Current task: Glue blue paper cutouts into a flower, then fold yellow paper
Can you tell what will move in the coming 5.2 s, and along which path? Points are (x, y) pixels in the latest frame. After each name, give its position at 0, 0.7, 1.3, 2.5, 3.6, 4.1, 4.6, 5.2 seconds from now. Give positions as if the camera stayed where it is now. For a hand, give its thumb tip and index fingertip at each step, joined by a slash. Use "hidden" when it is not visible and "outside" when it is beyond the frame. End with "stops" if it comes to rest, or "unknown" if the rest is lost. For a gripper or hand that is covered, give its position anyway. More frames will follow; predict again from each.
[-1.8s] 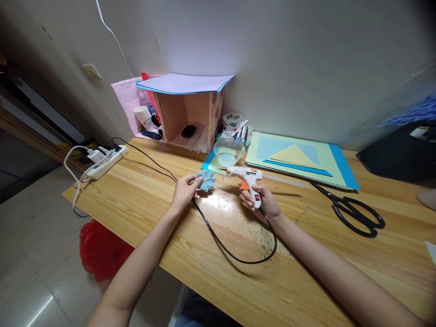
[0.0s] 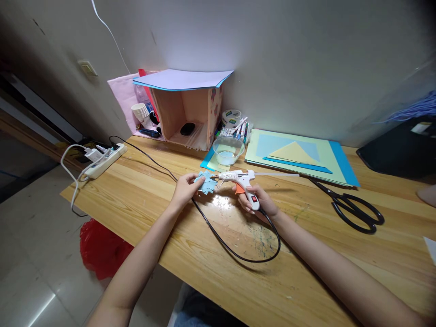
white hot glue gun: (243, 181) (243, 179) (248, 178) (247, 178) hidden (168, 160) stops
blue paper flower: (207, 183) (206, 180) (201, 178) (198, 177) (174, 194) (234, 176) (242, 189) (243, 191)
left hand: (207, 178)/(205, 182) (206, 176)/(203, 182) (204, 176)/(203, 177) (203, 178)/(201, 176) (172, 192)/(176, 197) (237, 175)/(232, 182) (246, 188)/(244, 190) (248, 190)/(245, 191)

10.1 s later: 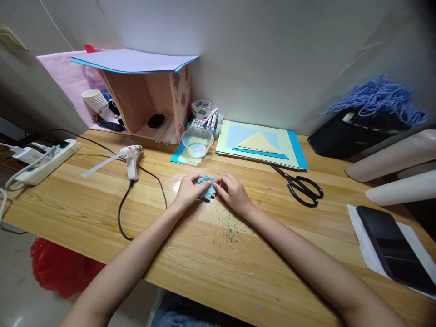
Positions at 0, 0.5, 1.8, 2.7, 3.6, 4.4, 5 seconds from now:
left hand: (214, 182)/(210, 181) (213, 183)/(209, 181) (214, 182)/(211, 179) (215, 182)/(212, 180) (215, 181)/(212, 180) (213, 181)/(215, 184) (207, 175)/(209, 182)
right hand: (216, 185)/(215, 185) (216, 185)/(215, 186) (217, 183)/(216, 184) (218, 184)/(217, 185) (217, 183)/(218, 185) (217, 183)/(217, 185) (221, 178)/(222, 178)

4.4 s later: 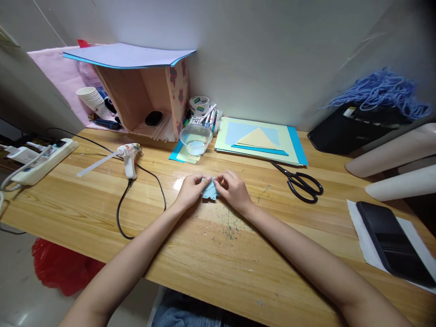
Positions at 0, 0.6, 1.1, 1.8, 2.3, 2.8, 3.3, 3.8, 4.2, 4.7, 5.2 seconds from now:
white hot glue gun: (129, 155) (129, 155) (129, 155) (129, 155) (129, 155) (129, 155) (137, 158) (217, 169) (203, 185) (208, 178) (203, 175)
blue paper flower: (209, 189) (207, 184) (202, 180) (190, 162) (203, 167) (131, 199) (112, 200) (165, 195) (170, 196) (173, 195) (174, 199)
left hand: (212, 178)/(214, 181) (206, 173)/(208, 179) (201, 169)/(202, 177) (194, 165)/(194, 162) (190, 175)/(192, 159) (129, 200)/(134, 197) (110, 201)/(105, 199) (165, 193)/(161, 185) (165, 198)/(166, 192) (167, 196)/(170, 193) (169, 201)/(168, 202)
right hand: (216, 181)/(216, 183) (220, 175)/(221, 176) (219, 173)/(219, 174) (204, 133)/(205, 148) (208, 164)/(209, 168) (158, 179)/(161, 178) (133, 171)/(136, 169) (212, 182)/(213, 193) (201, 200)/(205, 209) (206, 194)/(206, 199) (204, 198)/(203, 193)

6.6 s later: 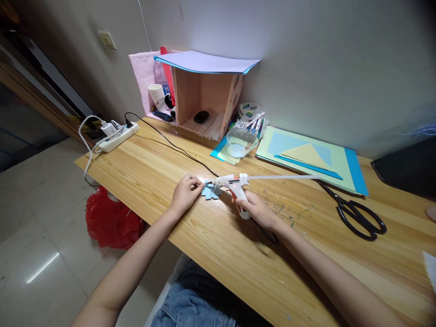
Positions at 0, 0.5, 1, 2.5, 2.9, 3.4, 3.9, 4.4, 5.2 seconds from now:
white hot glue gun: (236, 186) (235, 185) (234, 184) (248, 178) (253, 174) stops
right hand: (236, 198)/(234, 204) (236, 199)/(239, 208) (237, 198)/(232, 200) (251, 190)/(253, 201) (255, 187)/(259, 199) stops

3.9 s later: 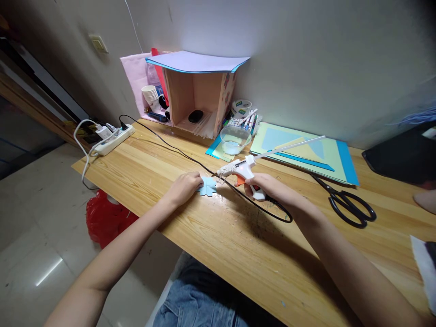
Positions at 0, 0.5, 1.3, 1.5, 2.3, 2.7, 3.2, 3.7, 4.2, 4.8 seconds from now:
white hot glue gun: (242, 169) (242, 169) (244, 169) (244, 168) (245, 167) (244, 168) (238, 173) (229, 177) stops
right hand: (247, 184)/(250, 194) (247, 183)/(252, 195) (249, 183)/(252, 193) (249, 183)/(253, 192) (250, 181)/(254, 193) (248, 183)/(253, 193) (242, 186)/(243, 194) (230, 190)/(229, 194) (230, 188)/(233, 196) (231, 188)/(233, 195)

